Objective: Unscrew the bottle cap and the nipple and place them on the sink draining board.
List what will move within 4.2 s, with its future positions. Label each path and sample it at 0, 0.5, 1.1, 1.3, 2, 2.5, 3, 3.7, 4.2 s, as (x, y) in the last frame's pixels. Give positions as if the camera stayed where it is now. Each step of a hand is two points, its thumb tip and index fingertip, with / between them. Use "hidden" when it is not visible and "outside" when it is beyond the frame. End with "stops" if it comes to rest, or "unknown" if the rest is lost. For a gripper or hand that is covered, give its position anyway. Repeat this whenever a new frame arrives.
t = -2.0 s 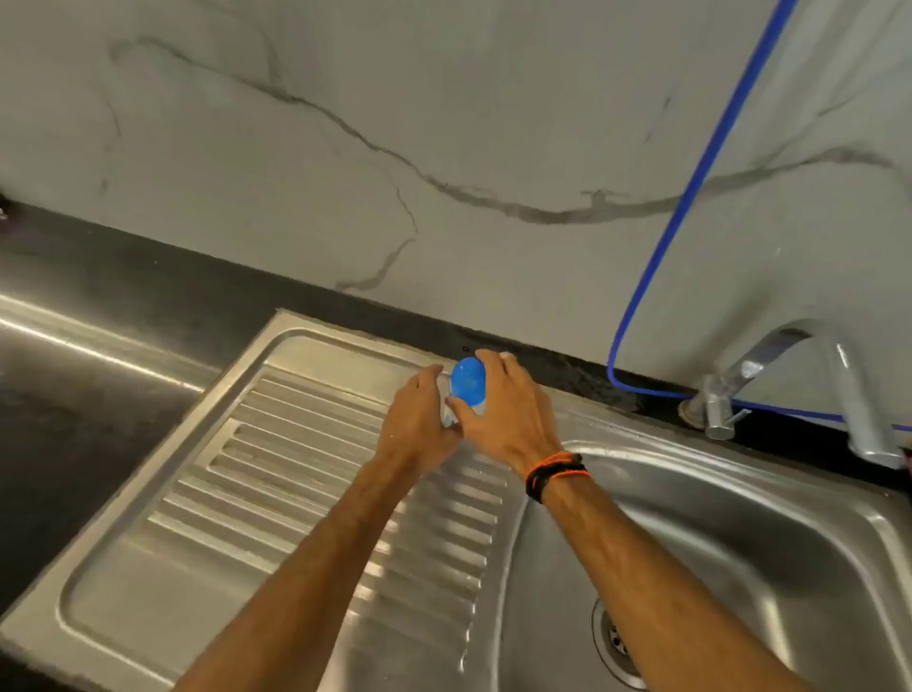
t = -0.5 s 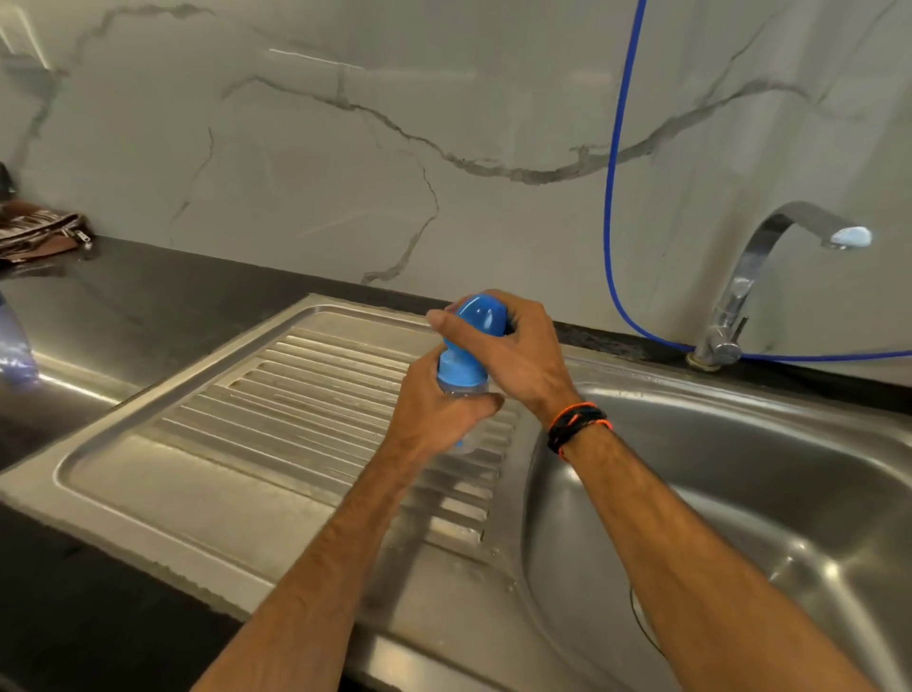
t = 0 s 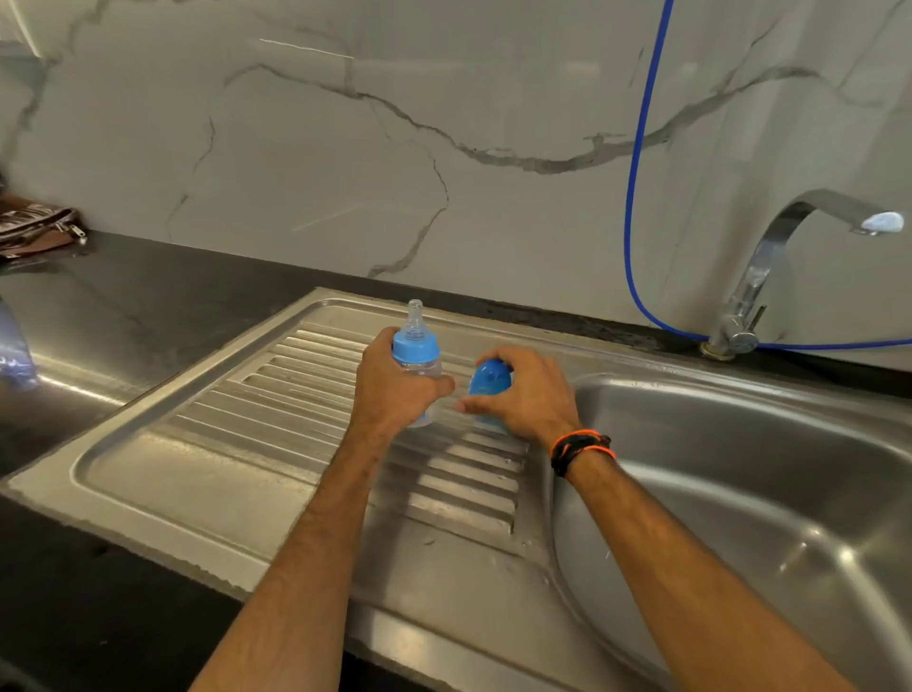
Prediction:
clear baby bottle: (418, 391) (432, 393) (443, 390) (443, 391) (457, 421) (454, 413) (456, 413) (446, 408) (460, 413)
nipple with blue screw ring: (415, 340) (433, 344) (448, 338) (445, 336) (459, 360) (451, 355) (458, 356) (442, 352) (461, 358)
left hand: (456, 375)/(424, 347) (468, 391)/(428, 346) (483, 372)/(463, 356) (484, 374)/(470, 355) (498, 421)/(495, 384) (492, 408)/(485, 378) (494, 401)/(477, 368) (486, 395)/(469, 362) (502, 403)/(485, 368)
right hand: (450, 401)/(479, 367) (477, 348)/(482, 309) (417, 351)/(439, 336) (410, 351)/(432, 336) (445, 380)/(439, 357) (444, 371)/(441, 330) (455, 368)/(446, 327) (445, 366)/(444, 322) (462, 373)/(460, 328)

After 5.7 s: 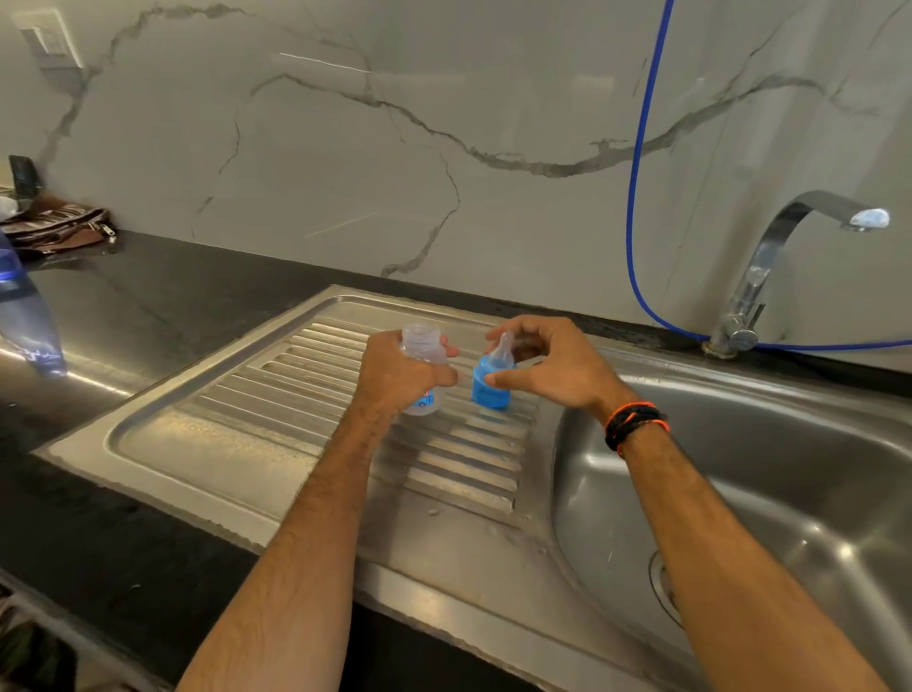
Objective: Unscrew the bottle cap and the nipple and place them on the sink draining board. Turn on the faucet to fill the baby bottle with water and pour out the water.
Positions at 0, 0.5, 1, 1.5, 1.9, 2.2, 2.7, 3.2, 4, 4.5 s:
clear baby bottle: (420, 370) (416, 362) (620, 349) (731, 429) (733, 420) (734, 414) (764, 436) (742, 439) (740, 439) (708, 475)
nipple with blue screw ring: (496, 365) (482, 418) stops
left hand: (461, 368)/(442, 342) (457, 361)/(440, 335) (673, 359)/(650, 335) (765, 444)/(737, 415) (777, 411)/(736, 411) (755, 393)/(736, 398) (778, 419)/(763, 425) (767, 450)/(741, 414) (768, 443)/(736, 415) (710, 489)/(727, 464)
right hand: (486, 379)/(486, 341) (478, 407)/(484, 365) (710, 359)/(721, 336) (742, 360)/(774, 320) (718, 337)/(751, 317) (720, 341)/(743, 311) (732, 345)/(745, 324) (736, 308)/(749, 325) (747, 317)/(755, 343) (776, 465)/(801, 457)

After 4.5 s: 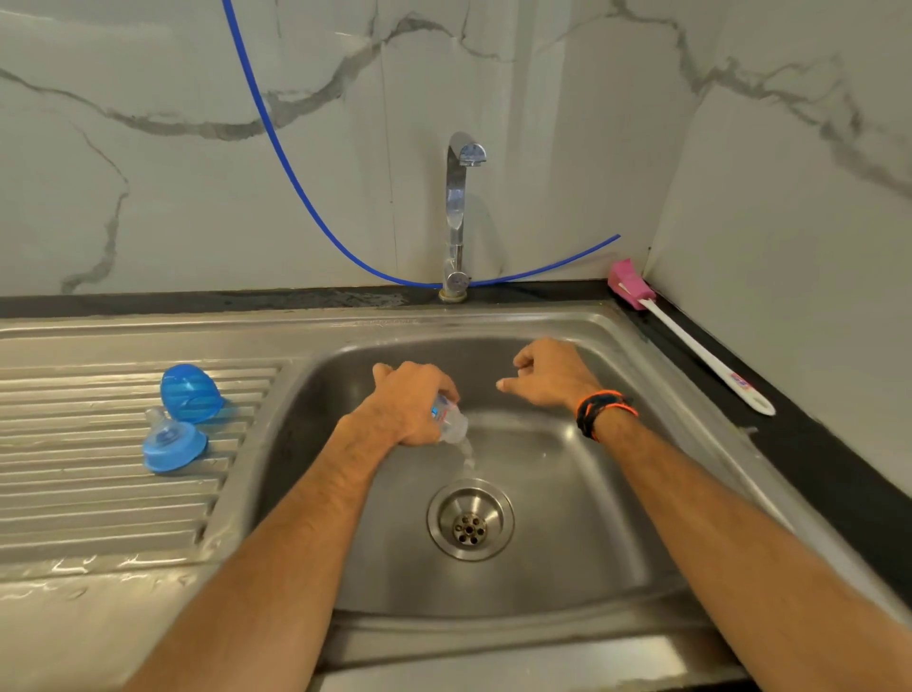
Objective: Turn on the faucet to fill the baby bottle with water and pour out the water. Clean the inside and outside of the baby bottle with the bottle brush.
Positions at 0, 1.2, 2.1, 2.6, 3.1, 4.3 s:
clear baby bottle: (442, 415) (597, 346) (533, 344) (373, 367) (384, 366) (361, 361)
pink sponge bottle brush with white handle: (687, 338) (687, 324) (650, 311) (510, 358) (492, 376) (479, 398)
left hand: (443, 428)/(457, 399) (619, 346)/(595, 324) (554, 336)/(541, 321) (380, 353)/(380, 354) (390, 354)/(393, 340) (370, 354)/(361, 350)
right hand: (495, 387)/(516, 373) (656, 317)/(663, 299) (593, 283)/(593, 276) (452, 346)/(456, 307) (438, 327)/(446, 328) (406, 360)/(416, 347)

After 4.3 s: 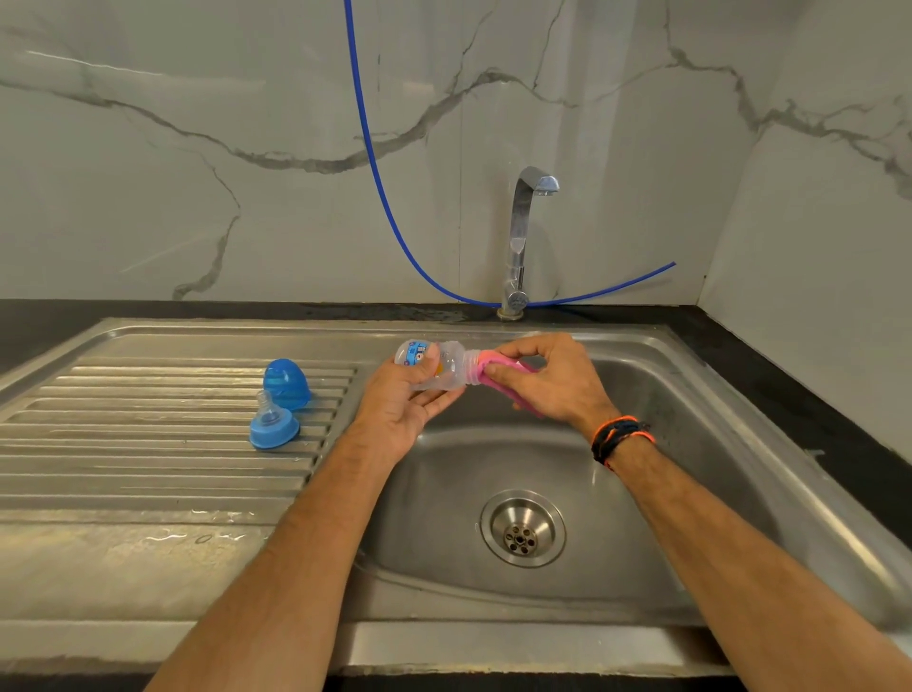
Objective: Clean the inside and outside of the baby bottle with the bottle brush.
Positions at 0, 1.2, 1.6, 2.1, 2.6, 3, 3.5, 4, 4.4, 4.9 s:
pink sponge bottle brush with white handle: (549, 399) (550, 404) (542, 412) (549, 397) (552, 404) (546, 391) (544, 383) (538, 388) (525, 386) (516, 390)
right hand: (481, 363)/(485, 354) (488, 363)/(497, 352) (480, 372)/(481, 366) (488, 373)/(503, 356) (488, 380)/(487, 368) (482, 383)/(490, 369) (501, 387)/(514, 367) (487, 388)/(493, 374) (519, 380)/(520, 390) (497, 384)/(496, 397)

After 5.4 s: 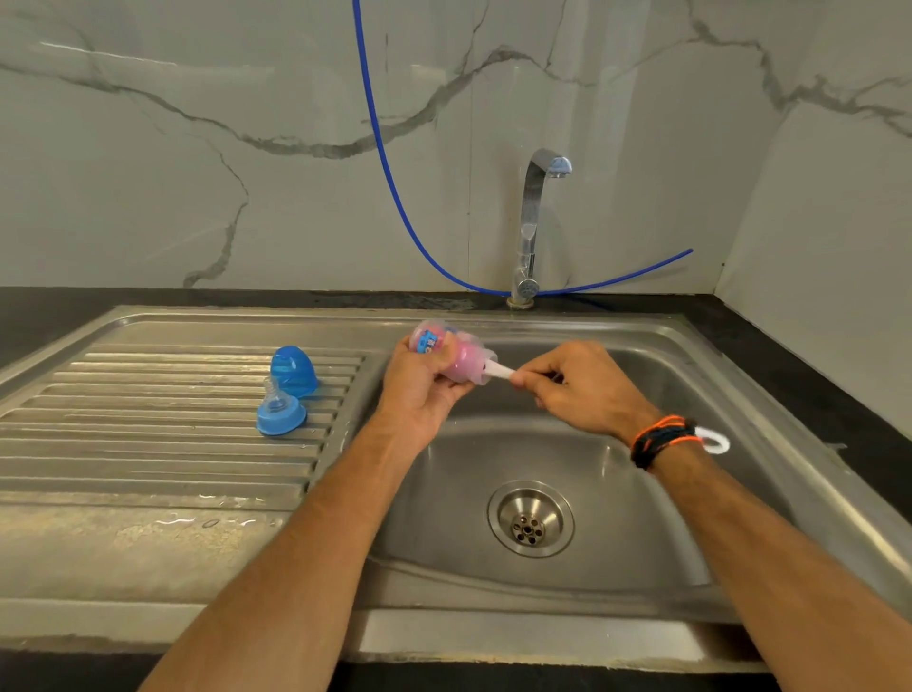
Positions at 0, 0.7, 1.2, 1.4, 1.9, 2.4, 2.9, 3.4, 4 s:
clear baby bottle: (452, 354) (446, 349) (429, 347) (453, 355) (453, 355) (456, 346) (453, 356) (432, 345) (454, 356)
left hand: (463, 344)/(453, 331) (456, 339)/(446, 326) (439, 337)/(427, 324) (460, 344)/(448, 330) (463, 340)/(451, 332) (465, 334)/(453, 328) (465, 348)/(441, 334) (445, 337)/(427, 322) (466, 352)/(444, 333)

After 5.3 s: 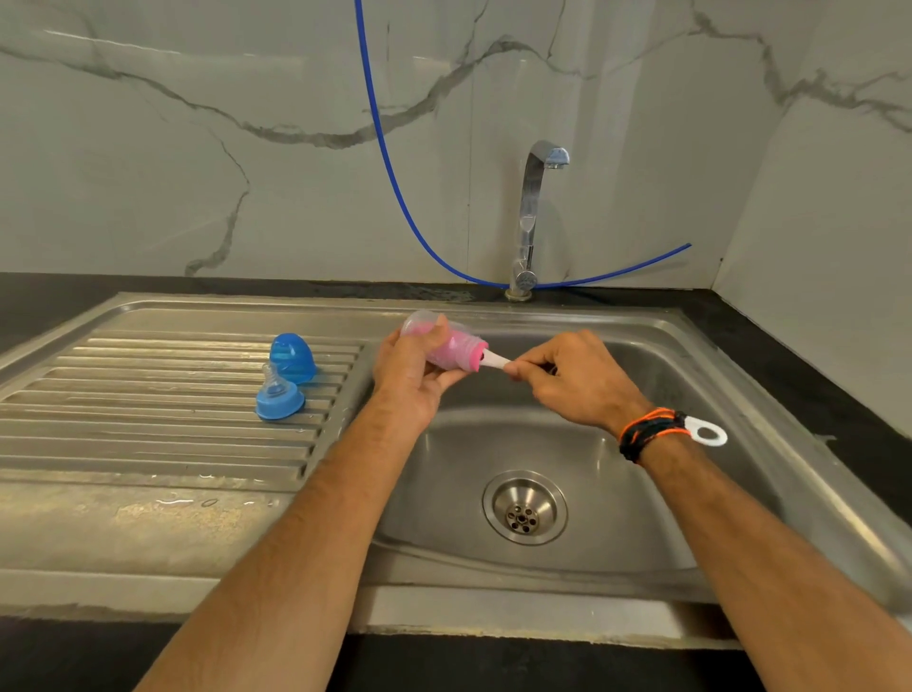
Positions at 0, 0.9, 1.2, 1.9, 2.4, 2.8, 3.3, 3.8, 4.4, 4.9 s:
clear baby bottle: (440, 341) (450, 348) (438, 346) (451, 331) (422, 344) (431, 341) (452, 338) (450, 329) (454, 350) (426, 339)
left hand: (454, 326)/(432, 323) (460, 343)/(442, 330) (456, 336)/(433, 326) (459, 328)/(450, 317) (439, 327)/(409, 324) (449, 327)/(425, 319) (466, 330)/(444, 320) (457, 324)/(447, 315) (465, 334)/(440, 327) (439, 323)/(413, 316)

